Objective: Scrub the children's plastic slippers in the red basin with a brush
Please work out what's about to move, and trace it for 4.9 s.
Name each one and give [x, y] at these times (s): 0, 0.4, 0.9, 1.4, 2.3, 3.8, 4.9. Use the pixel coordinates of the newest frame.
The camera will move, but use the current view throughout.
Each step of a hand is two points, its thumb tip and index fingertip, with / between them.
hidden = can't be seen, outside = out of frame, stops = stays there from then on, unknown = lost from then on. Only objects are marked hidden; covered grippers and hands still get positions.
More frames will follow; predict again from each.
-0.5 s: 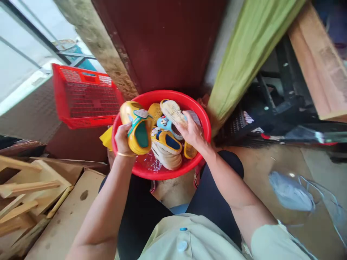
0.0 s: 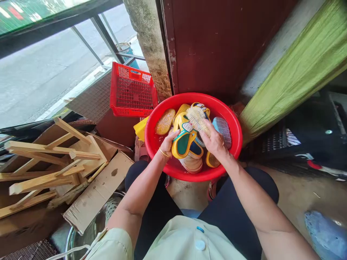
scrub brush with blue handle: [200, 121] [200, 120] [204, 121] [207, 119] hidden [202, 137] [217, 121]
yellow slipper with teal insole: [184, 136] [182, 136] [180, 135] [179, 130] [193, 134] [193, 140] [193, 140]
left hand: [178, 130]/[185, 131] [177, 133]/[182, 131] [186, 135]/[184, 123] [172, 122]/[183, 125] [198, 136]/[187, 123] unknown
right hand: [202, 133]/[203, 120] [205, 133]/[203, 122] [207, 136]/[209, 121] [212, 130]/[216, 116] unknown

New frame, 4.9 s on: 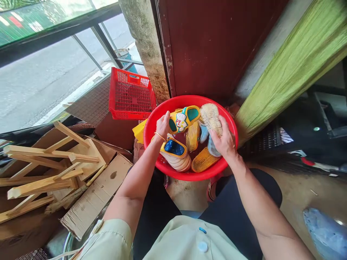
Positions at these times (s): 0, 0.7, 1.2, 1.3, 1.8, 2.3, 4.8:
scrub brush with blue handle: [213, 121] [270, 162] [249, 147] [243, 143] [221, 128] [193, 131] [215, 124]
yellow slipper with teal insole: hidden [186, 139] [182, 137] [180, 134] [188, 128] [175, 137] [188, 155]
right hand: [210, 133]/[215, 117] [267, 171]/[273, 159] unknown

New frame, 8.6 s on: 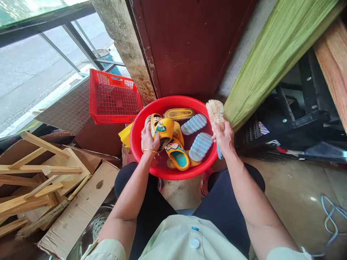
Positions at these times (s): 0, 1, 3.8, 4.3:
scrub brush with blue handle: [216, 119] [204, 129] [286, 161] [194, 124]
yellow slipper with teal trim: [162, 129] [180, 136] stops
light blue slipper: [194, 124] hidden [174, 144] [174, 144]
right hand: [214, 123]/[216, 120] [205, 138]/[208, 125] [280, 172]/[294, 164] [200, 133]/[198, 124]

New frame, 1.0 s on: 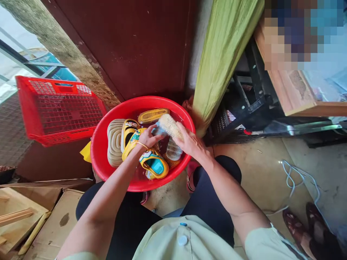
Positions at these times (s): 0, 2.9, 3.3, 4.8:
scrub brush with blue handle: [172, 129] [250, 144] [160, 126] [159, 150]
right hand: [176, 139]/[176, 124] [246, 155]/[256, 145] [169, 134]/[165, 125] [162, 159]/[159, 142]

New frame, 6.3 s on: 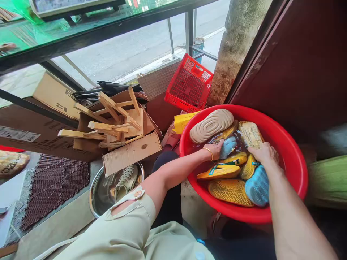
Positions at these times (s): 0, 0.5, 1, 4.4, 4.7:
scrub brush with blue handle: [253, 139] [293, 152] [259, 165] [276, 161] [268, 168]
yellow slipper with blue insole: [247, 131] [264, 145] [239, 157] [321, 219] [321, 219]
yellow slipper with blue insole: [225, 134] [225, 134] [225, 134] [225, 134] [242, 134]
light blue slipper: [228, 147] [239, 159] stops
left hand: [219, 157]/[223, 142] [240, 159]/[239, 150] [232, 153]/[233, 142] [238, 168]/[238, 169] [229, 145]/[229, 140]
right hand: [247, 148]/[260, 146] [270, 161]/[273, 161] [245, 170]/[238, 168] [278, 176]/[283, 166] [267, 180]/[270, 170]

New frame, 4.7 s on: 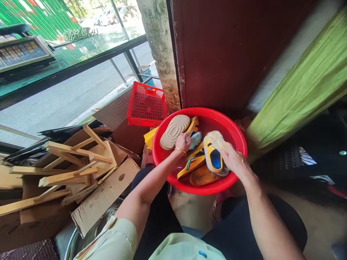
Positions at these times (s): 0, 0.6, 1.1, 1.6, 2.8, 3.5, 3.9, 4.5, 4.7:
scrub brush with blue handle: [219, 143] [208, 145] [214, 141] [201, 141] [226, 133] [200, 143] [213, 133] [218, 136] [195, 153]
yellow slipper with blue insole: [191, 127] [194, 128] [190, 119] [201, 135] [199, 144] [190, 145] [193, 145] [190, 141] [189, 139]
left hand: [192, 139]/[191, 135] [191, 138]/[189, 137] [189, 136]/[187, 138] [191, 152]/[193, 146] [190, 147]/[193, 151] [194, 153]/[197, 157] [194, 154]/[200, 160] unknown
right hand: [221, 151]/[222, 144] [212, 151]/[210, 146] [218, 147]/[217, 141] [208, 151]/[208, 140] [223, 143]/[228, 134] [201, 160]/[203, 146] [214, 150]/[216, 137] [220, 151]/[224, 138] [204, 162]/[202, 150]

